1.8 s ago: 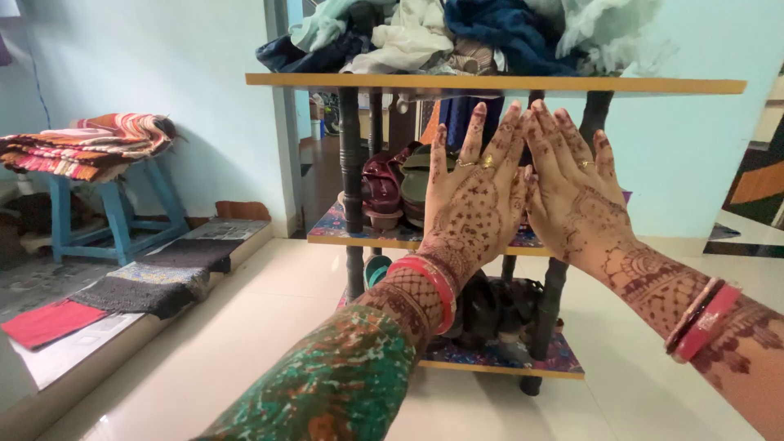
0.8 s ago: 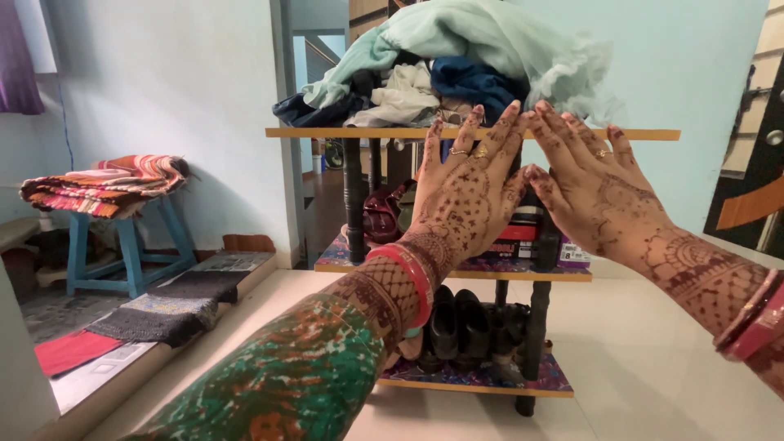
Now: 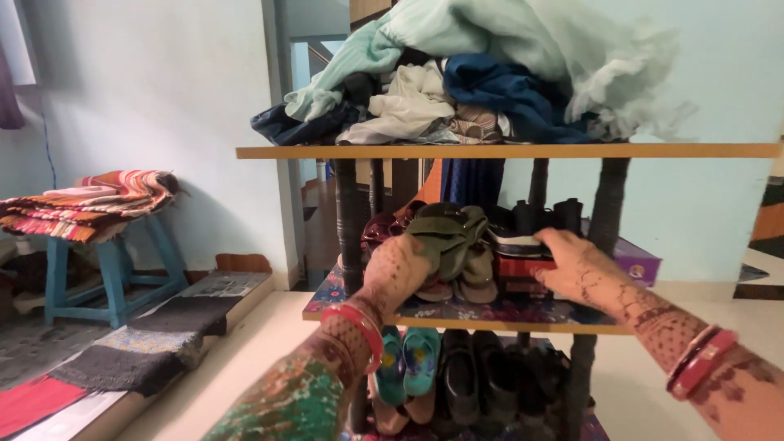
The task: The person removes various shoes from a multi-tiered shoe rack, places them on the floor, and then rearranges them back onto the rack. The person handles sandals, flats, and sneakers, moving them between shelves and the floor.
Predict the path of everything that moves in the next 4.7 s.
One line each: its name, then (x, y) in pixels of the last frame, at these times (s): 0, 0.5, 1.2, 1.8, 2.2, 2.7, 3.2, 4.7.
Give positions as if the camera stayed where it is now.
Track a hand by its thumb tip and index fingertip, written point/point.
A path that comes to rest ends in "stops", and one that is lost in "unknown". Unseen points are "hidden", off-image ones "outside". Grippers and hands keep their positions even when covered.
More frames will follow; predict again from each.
olive green sandal: (437, 235) (434, 233) (441, 235) (432, 229) (444, 220) (491, 208) (526, 207) outside
olive green sandal: (473, 227) (473, 227) (473, 227) (473, 227) (473, 227) (473, 227) (477, 227) outside
maroon sandal with ring: (379, 233) (379, 233) (390, 245) (383, 247) (383, 245) (386, 245) (397, 251) hidden
left hand: (430, 259)/(418, 248) (423, 258)/(389, 251) (418, 260)/(381, 266) (420, 287)/(411, 259) (425, 275)/(407, 256) (427, 272)/(411, 256) (490, 278)/(473, 264) outside
right hand: (536, 272)/(540, 239) (442, 257)/(471, 243) (450, 248)/(478, 239) (419, 267)/(438, 244) (447, 243)/(463, 228) (508, 225)/(516, 210) (544, 231)/(540, 227) outside

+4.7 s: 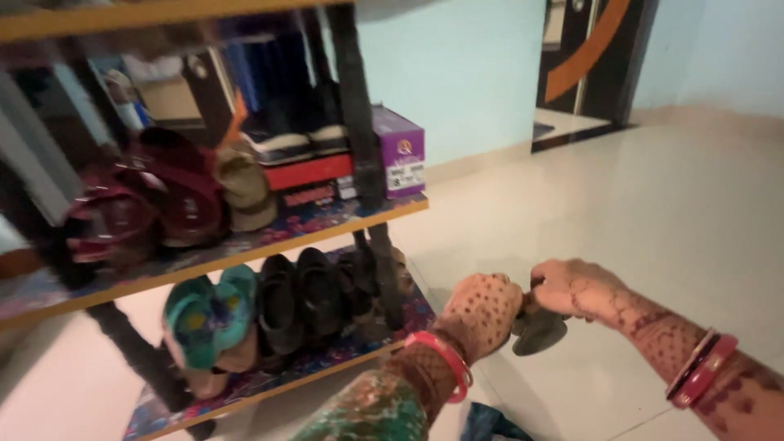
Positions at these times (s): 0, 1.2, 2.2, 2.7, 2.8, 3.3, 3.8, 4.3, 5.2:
olive green sandal: (540, 328) (522, 334) stops
olive green sandal: (512, 326) (457, 337) stops
maroon sandal with ring: hidden hidden (18, 186) (5, 191) outside outside outside outside outside
maroon sandal with ring: hidden hidden (88, 157) (107, 166) (100, 164) outside outside outside outside
left hand: (502, 312)/(505, 308) (306, 240)/(299, 219) (149, 237)/(123, 183) (96, 248)/(70, 201) (69, 230)/(44, 196) outside outside outside/(24, 436) (177, 363)/(166, 357)
right hand: (533, 296)/(537, 294) (327, 235)/(319, 187) (164, 193)/(181, 172) (156, 224)/(158, 179) (159, 199)/(157, 166) (39, 98)/(71, 95) outside outside/(81, 434) (218, 334)/(219, 315)

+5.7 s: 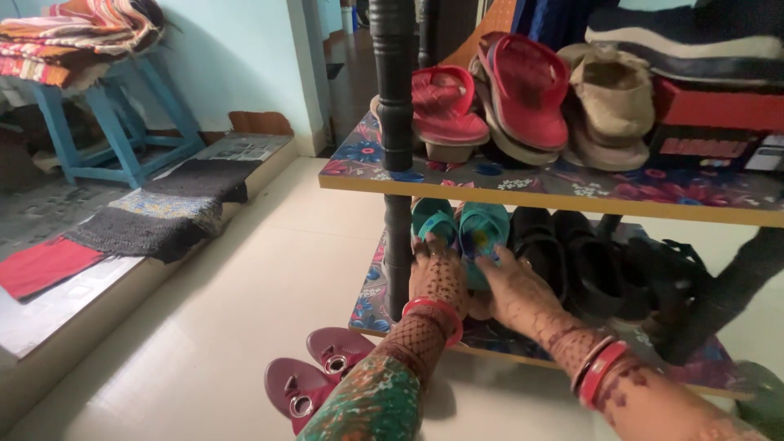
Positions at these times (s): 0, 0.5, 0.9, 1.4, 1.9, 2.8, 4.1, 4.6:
teal flip-flop: (434, 230) (434, 225) (440, 243) (477, 405) (470, 403) (481, 418) stops
teal flip-flop: (484, 236) (480, 229) (494, 245) (555, 424) (494, 393) (560, 409) stops
beige woven flat: (480, 306) (480, 306) (480, 306) (480, 306) (480, 306) (465, 252) (551, 435) outside
left hand: (461, 292)/(440, 246) (470, 264)/(431, 231) (456, 248)/(441, 231) (463, 338)/(464, 326) (442, 365)/(443, 334) (434, 323)/(429, 311) (488, 394)/(482, 390) (473, 364)/(462, 331)
right hand: (487, 300)/(479, 257) (493, 263)/(474, 242) (520, 227)/(504, 200) (509, 359)/(512, 341) (469, 370)/(480, 353) (485, 285)/(478, 273) (661, 422)/(661, 429) (602, 353)/(590, 335)

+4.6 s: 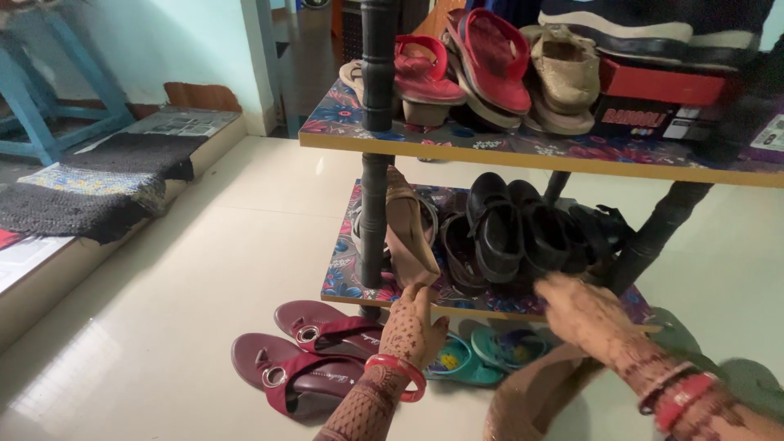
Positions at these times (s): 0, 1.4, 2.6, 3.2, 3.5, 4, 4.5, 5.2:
beige woven flat: (409, 233) (409, 233) (409, 233) (409, 233) (409, 233) (409, 233) (399, 241) (436, 244)
black strap shoe: (495, 228) (482, 322) (418, 374) stops
brown leather sandal: (461, 254) (461, 254) (465, 246) (521, 247) (507, 268) (363, 330) (304, 337) (304, 337)
left hand: (444, 322)/(433, 294) (485, 349)/(463, 301) (433, 328)/(418, 310) (452, 299)/(445, 290) (412, 261)/(411, 259) (344, 264)/(336, 268) (393, 291)/(380, 282) (398, 323)/(375, 302)
right hand: (553, 305)/(542, 291) (558, 330)/(531, 325) (477, 290)/(482, 273) (578, 271)/(570, 252) (633, 285)/(574, 264) (408, 319)/(379, 311) (419, 265)/(424, 244) (475, 288)/(486, 261)

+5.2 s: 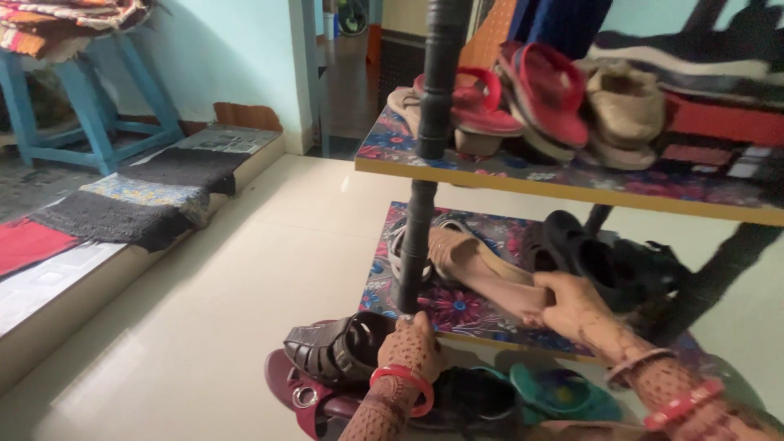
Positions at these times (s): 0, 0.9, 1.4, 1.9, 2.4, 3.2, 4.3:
beige woven flat: (488, 272) (550, 330) (671, 435) outside stops
dark clog with grey trim: (402, 251) (402, 251) (402, 251) (402, 251) (402, 251) (455, 288) (470, 290)
dark clog with grey trim: (451, 229) (451, 229) (451, 229) (451, 229) (451, 229) (488, 259) (540, 293)
left hand: (445, 353)/(420, 328) (462, 353)/(451, 343) (573, 415)/(557, 370) (506, 345)/(490, 311) (463, 328)/(444, 308) (471, 331)/(441, 299) (488, 314)/(468, 297)
right hand: (527, 321)/(540, 294) (649, 353)/(662, 333) (772, 404)/(743, 382) (531, 334)/(523, 312) (450, 292)/(432, 247) (490, 308)/(477, 297) (538, 334)/(543, 303)

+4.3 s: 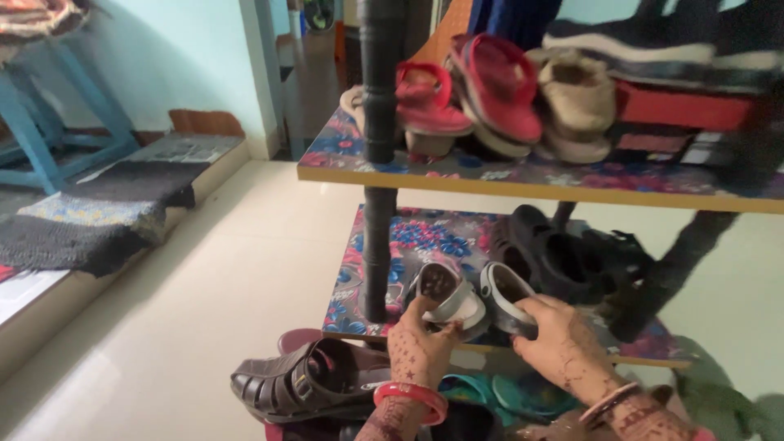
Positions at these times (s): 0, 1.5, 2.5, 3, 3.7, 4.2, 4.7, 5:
black strap shoe: (548, 251) (548, 251) (548, 251) (547, 244) (633, 273) (770, 400) (746, 373) (725, 370)
dark clog with grey trim: (441, 296) outside outside stops
dark clog with grey trim: (507, 298) outside outside stops
left hand: (458, 322)/(437, 306) outside/(774, 427) (778, 379)/(772, 360) (589, 307)/(591, 283) (684, 347)/(695, 311) outside outside outside/(758, 411)
right hand: (511, 338)/(515, 305) outside (722, 364)/(694, 343) (675, 356)/(652, 348) (719, 388)/(694, 385) outside (771, 415)/(762, 401) (765, 406)/(771, 392)

